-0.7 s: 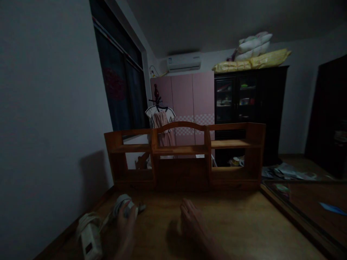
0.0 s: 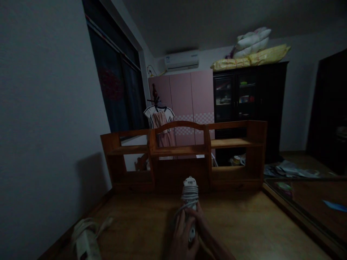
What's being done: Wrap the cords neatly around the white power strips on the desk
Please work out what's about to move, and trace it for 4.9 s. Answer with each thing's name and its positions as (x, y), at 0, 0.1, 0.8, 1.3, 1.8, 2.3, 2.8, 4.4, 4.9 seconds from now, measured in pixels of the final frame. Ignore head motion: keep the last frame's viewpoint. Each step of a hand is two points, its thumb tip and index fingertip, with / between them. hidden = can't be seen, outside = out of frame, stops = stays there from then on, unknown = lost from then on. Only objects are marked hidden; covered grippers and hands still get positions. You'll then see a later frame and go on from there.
white power strip with blue sockets: (190, 204) (190, 202) (188, 198) (193, 192) (193, 192) (186, 199) (190, 195) (181, 201) (190, 194)
left hand: (192, 235)/(194, 218) (195, 234)/(195, 215) (225, 239)/(220, 215) (187, 207)/(182, 192) (182, 209)/(184, 207) (162, 192)/(164, 196) (176, 199)/(176, 194) (166, 196)/(167, 189) (184, 210)/(183, 211)
right hand: (187, 208)/(187, 198) (189, 206)/(190, 197) (191, 210)/(193, 203) (201, 208)/(202, 188) (203, 203)/(200, 193) (202, 206)/(193, 194) (200, 205)/(196, 186) (193, 212)/(189, 192) (195, 201)/(197, 185)

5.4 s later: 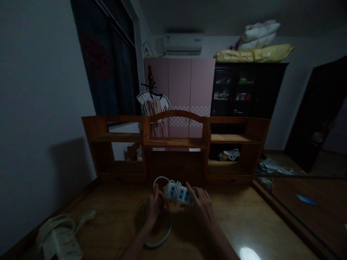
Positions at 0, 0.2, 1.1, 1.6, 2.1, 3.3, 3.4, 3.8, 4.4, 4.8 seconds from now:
white power strip with blue sockets: (182, 194) (184, 191) (180, 187) (193, 195) (191, 200) (194, 198) (194, 198) (192, 199) (198, 194) (194, 197)
right hand: (188, 201)/(189, 184) (188, 199)/(193, 183) (188, 194)/(188, 181) (207, 202)/(200, 189) (201, 207)/(199, 192) (198, 212)/(201, 200) (197, 212)/(200, 203) (195, 213)/(198, 204) (200, 206)/(203, 193) (198, 211)/(201, 197)

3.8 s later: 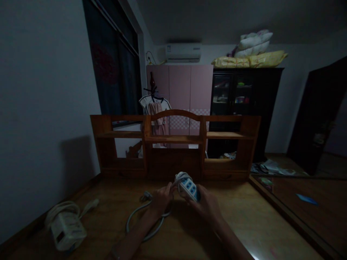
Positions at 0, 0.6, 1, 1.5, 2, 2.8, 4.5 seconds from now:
white power strip with blue sockets: (188, 187) (193, 181) (190, 184) (194, 185) (188, 188) (186, 189) (160, 203)
left hand: (173, 189)/(172, 187) (165, 182)/(163, 171) (186, 202)/(185, 186) (177, 191)/(177, 197) (159, 184)/(160, 174) (166, 186)/(170, 189) (160, 213)/(197, 198)
right hand: (190, 198)/(194, 191) (194, 192)/(198, 181) (193, 195)/(196, 184) (196, 195)/(199, 184) (191, 198)/(195, 183) (190, 198)/(194, 184) outside/(154, 249)

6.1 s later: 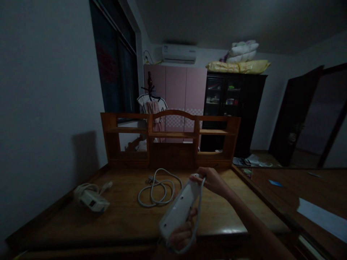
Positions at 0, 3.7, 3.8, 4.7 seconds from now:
white power strip with blue sockets: (181, 208) (187, 188) (186, 188) (178, 185)
left hand: (182, 205)/(198, 209) (189, 184)/(195, 185) (188, 183)/(194, 184) (183, 173)/(188, 179)
right hand: (193, 177)/(197, 179) (193, 163)/(191, 165) stops

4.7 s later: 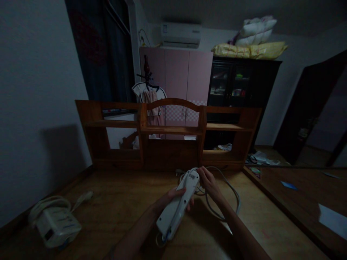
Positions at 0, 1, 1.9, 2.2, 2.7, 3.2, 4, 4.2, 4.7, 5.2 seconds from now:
white power strip with blue sockets: (178, 204) (168, 188) (183, 194) (187, 196) (172, 178) (156, 173) (180, 189) (185, 195) (192, 200) (188, 190)
left hand: (186, 188)/(193, 194) (176, 176)/(170, 166) (183, 197)/(191, 187) (188, 200)/(193, 184) (178, 182)/(171, 168) (163, 170)/(154, 165) (180, 191)/(188, 181) (185, 195)/(192, 186) (193, 202)/(198, 195) (187, 197)/(187, 182)
right hand: (199, 171)/(199, 177) (188, 181)/(190, 186) (195, 178)/(194, 178) (198, 179)/(197, 183) (195, 177)/(192, 184) (184, 189)/(183, 189) (192, 185)/(194, 186) (195, 180)/(199, 181) (198, 178)/(201, 181) (197, 177)/(198, 184)

